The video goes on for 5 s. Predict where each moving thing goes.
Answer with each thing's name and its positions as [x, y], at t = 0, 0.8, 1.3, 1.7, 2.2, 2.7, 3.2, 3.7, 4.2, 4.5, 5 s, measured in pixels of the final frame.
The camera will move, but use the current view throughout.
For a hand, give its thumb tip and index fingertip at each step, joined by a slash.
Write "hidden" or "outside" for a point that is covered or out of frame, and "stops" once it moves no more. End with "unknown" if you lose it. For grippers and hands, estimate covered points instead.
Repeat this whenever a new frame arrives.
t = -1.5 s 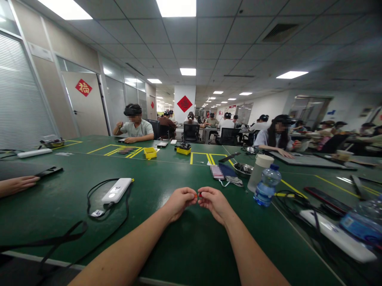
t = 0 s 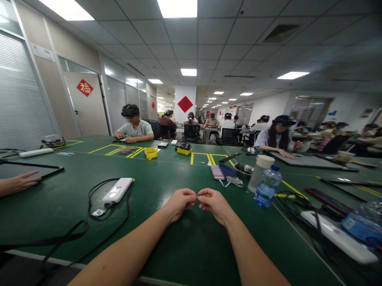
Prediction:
left hand: [197, 199]/[196, 197] [197, 200]/[195, 196] [192, 190]/[194, 193] [197, 199]/[194, 196] [196, 198]/[195, 195] [197, 199]/[196, 196] [195, 199]/[197, 192] [195, 199]/[196, 196] [197, 195]/[198, 198] [195, 192]/[198, 195] [194, 196]/[193, 191]
right hand: [199, 198]/[200, 195] [199, 199]/[199, 195] [205, 190]/[202, 191] [199, 199]/[200, 194] [201, 196]/[201, 191] [201, 199]/[201, 194] [200, 198]/[198, 190] [199, 199]/[198, 196] [203, 193]/[201, 196] [204, 191]/[202, 195] [199, 197]/[200, 194]

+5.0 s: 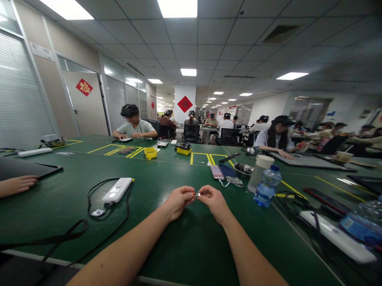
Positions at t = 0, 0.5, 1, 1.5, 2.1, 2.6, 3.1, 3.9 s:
left hand: [194, 195]/[193, 191] [196, 197]/[195, 192] [195, 195]/[194, 189] [194, 194]/[196, 193] [198, 200]/[200, 193] [199, 198]/[199, 190] [199, 211]/[200, 210] [149, 186]/[151, 186]
right hand: [200, 197]/[200, 193] [199, 197]/[199, 193] [200, 196]/[200, 191] [201, 193]/[202, 190] [201, 196]/[199, 188] [200, 196]/[199, 188] [203, 191]/[201, 185] [199, 196]/[197, 193]

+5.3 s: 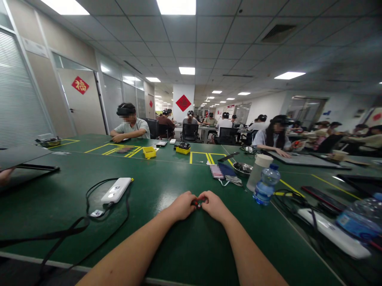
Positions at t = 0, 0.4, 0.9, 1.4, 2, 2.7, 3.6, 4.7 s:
small metal fitting with red part: [199, 204] [197, 200] [199, 197] [198, 199] [199, 191] [199, 192] stops
left hand: [195, 207]/[197, 204] [194, 201]/[197, 201] [199, 200]/[200, 198] [198, 201]/[198, 199] [196, 193]/[199, 190] [196, 195]/[199, 191] [195, 198]/[197, 195] [196, 194]/[196, 193]
right hand: [204, 206]/[199, 201] [202, 206]/[199, 203] [201, 197]/[200, 195] [200, 204]/[198, 199] [202, 194]/[200, 188] [202, 195]/[200, 188] [199, 199]/[198, 192] [202, 193]/[200, 191]

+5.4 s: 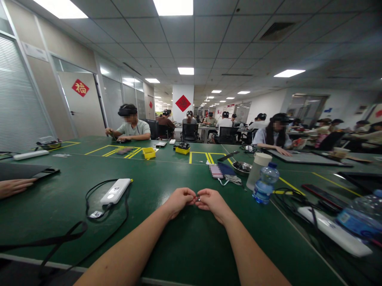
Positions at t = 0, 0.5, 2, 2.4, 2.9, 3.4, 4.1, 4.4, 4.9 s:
left hand: [195, 199]/[195, 197] [195, 195]/[195, 194] [195, 198]/[195, 194] [192, 190]/[194, 191] [195, 195]/[195, 193] [194, 192]/[195, 192] [196, 196]/[195, 193] stops
right hand: [199, 199]/[198, 194] [201, 190]/[198, 192] [199, 197]/[199, 192] [203, 189]/[199, 190] [200, 195]/[199, 191] [203, 189]/[199, 189] [199, 197]/[199, 191] [201, 192]/[200, 190] [199, 196]/[199, 192]

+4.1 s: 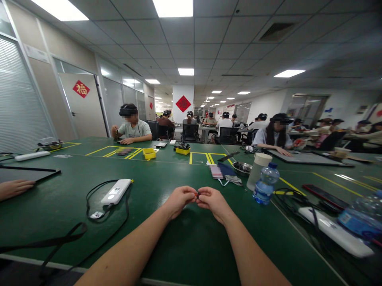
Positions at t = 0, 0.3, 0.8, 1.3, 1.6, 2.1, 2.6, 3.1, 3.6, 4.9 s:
left hand: [196, 197]/[196, 194] [194, 194]/[195, 191] [196, 197]/[195, 194] [192, 189]/[195, 191] [196, 193]/[196, 192] [196, 195]/[196, 193] [196, 196]/[197, 193] [196, 196]/[196, 193] [194, 190]/[195, 192] [194, 195]/[196, 194]

